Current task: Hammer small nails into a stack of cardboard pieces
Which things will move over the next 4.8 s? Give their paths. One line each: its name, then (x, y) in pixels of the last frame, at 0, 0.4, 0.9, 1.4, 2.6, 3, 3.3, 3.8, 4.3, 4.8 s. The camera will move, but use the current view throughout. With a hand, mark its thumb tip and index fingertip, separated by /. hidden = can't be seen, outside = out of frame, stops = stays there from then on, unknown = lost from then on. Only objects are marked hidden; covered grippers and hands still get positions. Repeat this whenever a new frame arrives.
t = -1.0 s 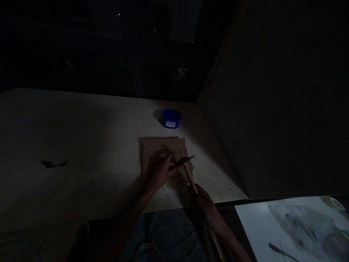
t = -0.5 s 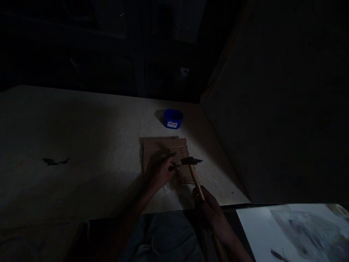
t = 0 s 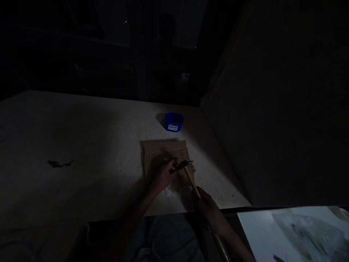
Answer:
wooden-handled hammer: (194, 187) (204, 187) (198, 175) (198, 179) hidden (208, 179) (205, 180) (201, 179) stops
small nail: hidden hidden hidden hidden (61, 166) (124, 162) (166, 165) (175, 170) stops
left hand: (176, 171)/(177, 159) (177, 172)/(177, 158) (179, 169)/(180, 168) (178, 174)/(178, 161) (64, 166)/(69, 163) (123, 160)/(125, 156) (167, 165)/(168, 162) (175, 169)/(178, 167) stops
right hand: (193, 197)/(193, 200) (201, 195)/(200, 199) (193, 176)/(190, 173) (192, 179)/(189, 175) unknown

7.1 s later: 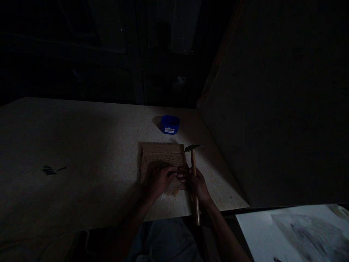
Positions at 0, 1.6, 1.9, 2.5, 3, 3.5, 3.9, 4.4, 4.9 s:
wooden-handled hammer: (194, 175) (196, 172) (197, 175) (197, 177) (195, 176) (195, 176) (195, 176) (191, 196) (189, 193)
small nail: hidden (58, 175) (94, 173) (168, 170) (170, 172) (170, 171) (171, 171) stops
left hand: (174, 173)/(178, 170) (59, 174)/(63, 170) unknown
right hand: (187, 172)/(189, 172) (190, 175)/(186, 180) (189, 175)/(186, 180) (190, 175)/(192, 175) (189, 176)/(191, 174) (189, 175)/(191, 174) (189, 176)/(192, 175) (187, 207)/(185, 212) (186, 206)/(184, 208)

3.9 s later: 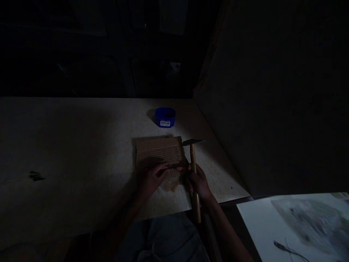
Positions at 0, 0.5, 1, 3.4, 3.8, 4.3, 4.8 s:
wooden-handled hammer: (194, 171) (190, 194) (188, 190) (202, 179) (201, 186) (200, 184) (200, 182)
small nail: hidden hidden hidden (40, 179) (148, 173) (167, 168) (168, 168)
left hand: (168, 170)/(170, 164) (167, 171)/(169, 163) (167, 171)/(170, 162) (30, 182)/(38, 179) (145, 170)/(147, 170) (165, 169)/(169, 168) (165, 170)/(169, 169)
right hand: (188, 172)/(190, 170) (186, 206)/(184, 210) (186, 203)/(184, 205) (197, 188)/(197, 193) (195, 189)/(195, 189) stops

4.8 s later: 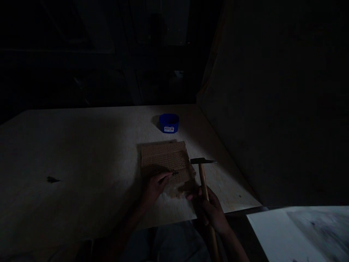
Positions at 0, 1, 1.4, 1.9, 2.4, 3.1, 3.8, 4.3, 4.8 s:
wooden-handled hammer: (204, 189) (200, 187) (200, 188) (205, 196) (185, 203) (191, 190) (196, 176) (193, 173) (194, 173)
left hand: (169, 176)/(173, 175) (169, 174)/(171, 171) (169, 176)/(171, 173) (169, 176)/(172, 172) (167, 179)/(170, 168) (168, 177)/(170, 166) (171, 175)/(173, 168) (170, 176)/(173, 175) (170, 175)/(174, 175)
right hand: (202, 196)/(199, 194) (194, 197)/(194, 192) (194, 196)/(194, 192) (200, 206)/(197, 204) (181, 213)/(177, 216) unknown

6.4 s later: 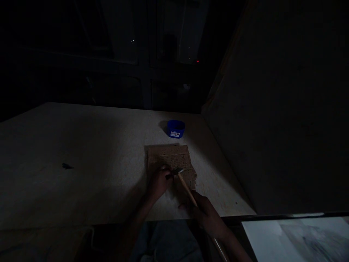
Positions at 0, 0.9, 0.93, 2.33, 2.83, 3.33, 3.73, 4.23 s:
wooden-handled hammer: (191, 197) (200, 180) (200, 180) (202, 173) (202, 177) (202, 181) stops
small nail: hidden hidden hidden (68, 170) (81, 169) (169, 171) (172, 173) (173, 173)
left hand: (171, 176)/(175, 177) (172, 175)/(174, 175) (172, 176)/(175, 173) (71, 169)/(68, 171) (79, 167)/(80, 167) (166, 170)/(167, 169) (170, 173)/(173, 173) (171, 175)/(175, 174)
right hand: (188, 206)/(181, 208) (195, 180)/(194, 179) (195, 180)/(194, 178) (198, 179)/(192, 182) (197, 181)/(195, 181) (196, 180)/(197, 179) (194, 182)/(195, 179) (194, 182)/(195, 179)

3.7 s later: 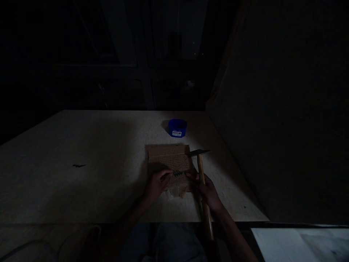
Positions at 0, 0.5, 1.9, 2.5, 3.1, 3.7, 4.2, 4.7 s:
wooden-handled hammer: (203, 182) (203, 182) (183, 198) (187, 197) (195, 179) (197, 180) (199, 182) (206, 179)
left hand: (171, 174)/(174, 173) (172, 176)/(176, 174) (170, 179)/(173, 170) (171, 178)/(174, 174) (175, 178)/(177, 172) (175, 177)/(178, 174) (170, 180)/(172, 168) (72, 177)/(73, 168)
right hand: (195, 183)/(197, 180) (195, 183)/(197, 180) (182, 213)/(179, 217) (184, 214)/(182, 215) (189, 180)/(188, 175) (190, 181)/(191, 178) (191, 182)/(194, 180) (194, 184)/(197, 185)

